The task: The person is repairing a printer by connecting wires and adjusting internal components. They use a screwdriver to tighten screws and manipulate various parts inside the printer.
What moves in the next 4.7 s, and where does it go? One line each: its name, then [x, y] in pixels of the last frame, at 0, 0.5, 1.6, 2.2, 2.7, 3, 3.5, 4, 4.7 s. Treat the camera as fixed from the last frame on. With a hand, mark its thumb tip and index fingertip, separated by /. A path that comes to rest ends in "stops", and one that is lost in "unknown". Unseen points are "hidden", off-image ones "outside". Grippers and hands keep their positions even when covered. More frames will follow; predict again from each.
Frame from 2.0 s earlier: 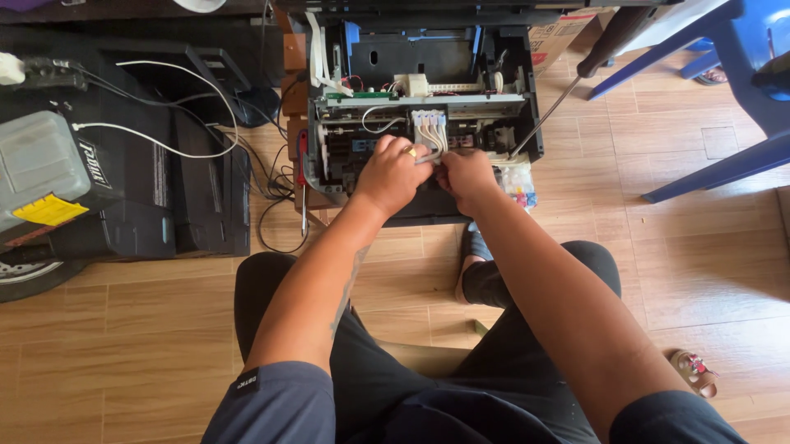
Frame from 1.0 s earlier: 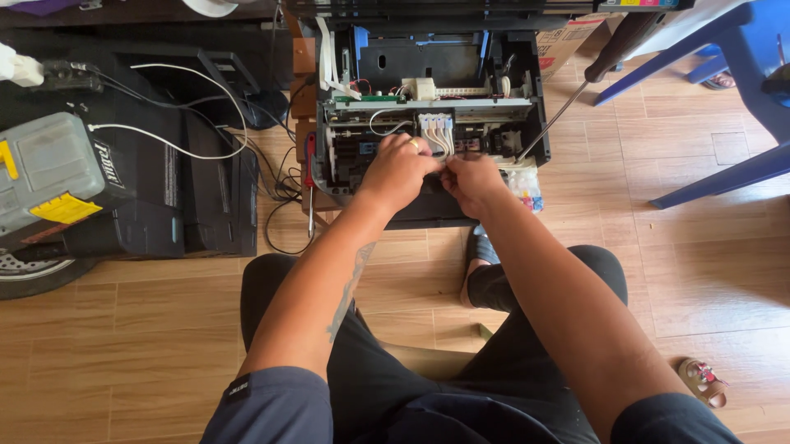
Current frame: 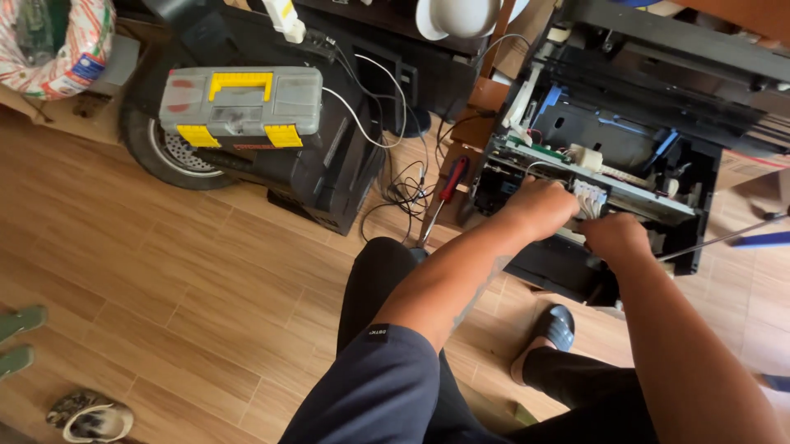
grey toolbox with yellow handle and latches: [241, 106] [241, 106] [241, 106] [305, 136] [293, 142] [303, 137] [309, 129] stops
left hand: [559, 213]/[560, 219] [550, 204]/[551, 206] [337, 175]/[331, 169] [265, 197]/[249, 164] [238, 198]/[226, 171] [209, 126]/[195, 111] [204, 82]/[189, 65] [208, 75]/[195, 61] [205, 89]/[189, 77]
right hand: [584, 240]/[588, 237] [600, 242]/[604, 245] [471, 205]/[479, 197] [323, 189]/[291, 174] [319, 164]/[301, 150] [314, 104]/[293, 76] [349, 133]/[344, 130] [353, 144]/[324, 140] [371, 135]/[374, 114]

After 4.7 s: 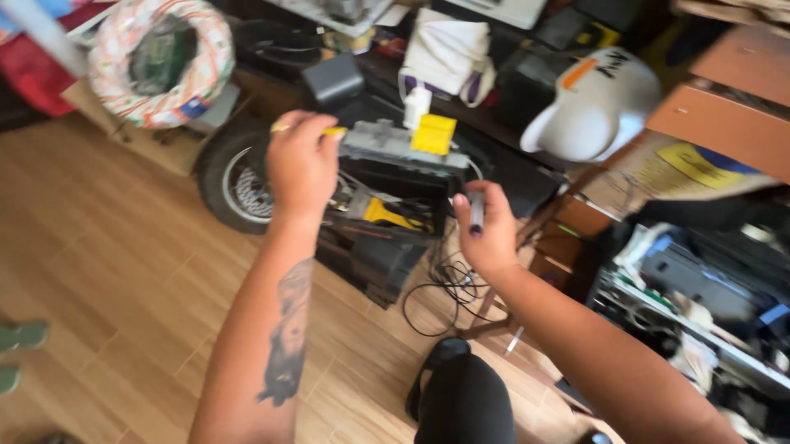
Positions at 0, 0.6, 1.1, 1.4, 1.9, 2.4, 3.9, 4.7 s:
grey toolbox with yellow handle and latches: [395, 179] [373, 163] [357, 145] [357, 149] [359, 144] [357, 151] stops
plastic syringe: [475, 211] [539, 218] [702, 348] [676, 335] [668, 346] [682, 354] [757, 352] [755, 354]
left hand: [337, 133]/[330, 120] [326, 202]/[330, 172] [344, 187]/[334, 154] [352, 172]/[349, 132] [354, 180]/[358, 155] [351, 173]/[345, 178] [740, 336]/[744, 319] [765, 316]/[745, 305]
right hand: [459, 206]/[468, 189] [521, 234]/[539, 233] [679, 350]/[679, 352] [654, 339]/[654, 343] [646, 351]/[646, 351] [658, 358]/[661, 358] [749, 349]/[761, 340] [752, 358]/[757, 339]

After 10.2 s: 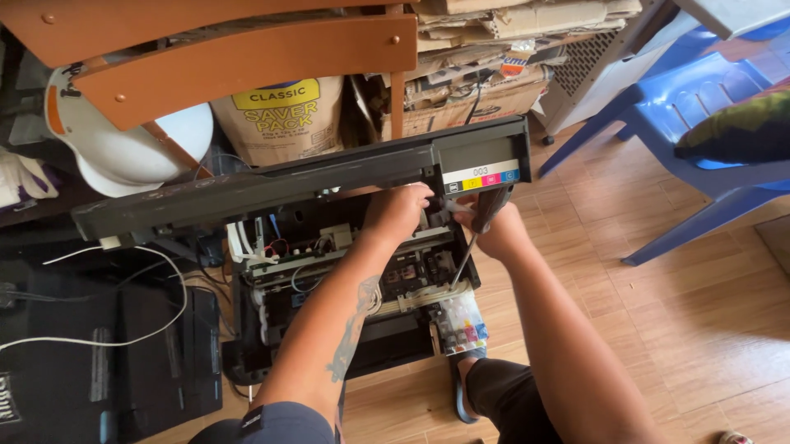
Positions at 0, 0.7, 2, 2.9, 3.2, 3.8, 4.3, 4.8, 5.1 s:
plastic syringe: [458, 207] [449, 206] [457, 222] [451, 239] stops
print head carriage with white ink tubes: hidden hidden [358, 281] [362, 300] stops
left hand: [425, 199]/[433, 193] [428, 199]/[434, 200] [349, 283]/[336, 281] [336, 226]/[338, 201] [339, 201]/[345, 195] [333, 199]/[341, 184] [327, 197]/[339, 181] [325, 194]/[340, 184] [322, 191]/[339, 181]
right hand: [457, 218]/[462, 204] [454, 212]/[457, 203] [463, 221]/[463, 213] [486, 231]/[479, 203] [460, 229]/[453, 226] [464, 226]/[461, 238] [465, 227]/[464, 241] [457, 230]/[454, 240] [451, 232]/[449, 242]

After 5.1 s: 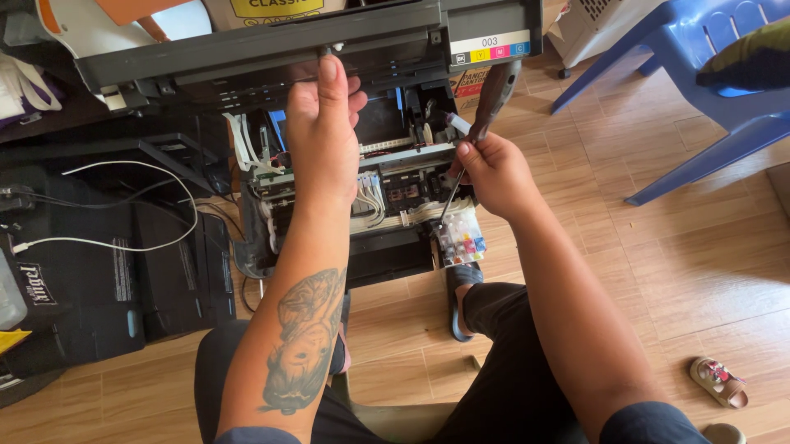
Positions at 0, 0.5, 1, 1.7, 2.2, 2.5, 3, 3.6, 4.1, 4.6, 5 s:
long screwdriver with dark handle: [474, 142] [474, 141] [504, 136] [477, 136] [476, 131] stops
black printer scanner lid with 003 label: [315, 52] [313, 50] [309, 48] [304, 42] [304, 27] [307, 36] [296, 38] stops
print head carriage with white ink tubes: [368, 195] [368, 195] [368, 195] [368, 195] [368, 195] [368, 195] [368, 195] [361, 196] [403, 191] [439, 179] [445, 177]
left hand: [326, 65]/[345, 73] [322, 63]/[344, 74] [319, 60]/[343, 72] [324, 44]/[344, 78] [318, 24]/[346, 63] [321, 33]/[357, 71] [350, 112]/[347, 131] [354, 192]/[341, 208] [394, 186]/[388, 212] [433, 171]/[420, 184] [416, 153]/[411, 156]
right hand: [459, 144]/[455, 156] [460, 145]/[455, 156] [485, 143]/[476, 152] [462, 144]/[456, 157] [463, 135]/[458, 148] [457, 132]/[454, 145] [500, 153]/[489, 139] [510, 120]/[509, 116] [485, 129]/[469, 145] [479, 140]/[463, 159] [497, 127]/[508, 118]

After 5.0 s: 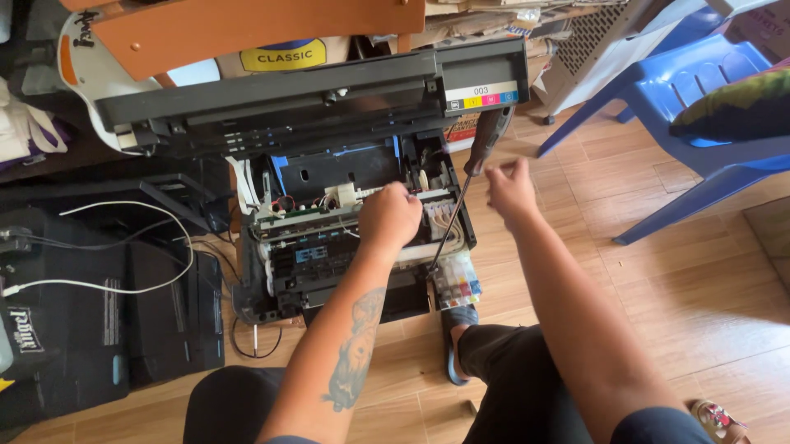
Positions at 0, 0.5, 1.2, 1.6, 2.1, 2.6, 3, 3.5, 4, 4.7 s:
left hand: [411, 197]/[406, 199] [423, 174]/[424, 151] [433, 175]/[438, 172] [431, 172]/[436, 172] [432, 170]/[435, 169] [432, 168]/[433, 167] [431, 169]/[433, 169] [430, 172]/[432, 170] [432, 173]/[434, 171] [428, 173]/[434, 177]
right hand: [486, 171]/[497, 163] [477, 177]/[482, 168] [484, 197]/[493, 196] [484, 194]/[493, 196] [482, 192]/[500, 199] [482, 187]/[509, 197] [484, 184]/[512, 198] [483, 185]/[496, 174] [471, 199]/[474, 192] [463, 195]/[470, 187]

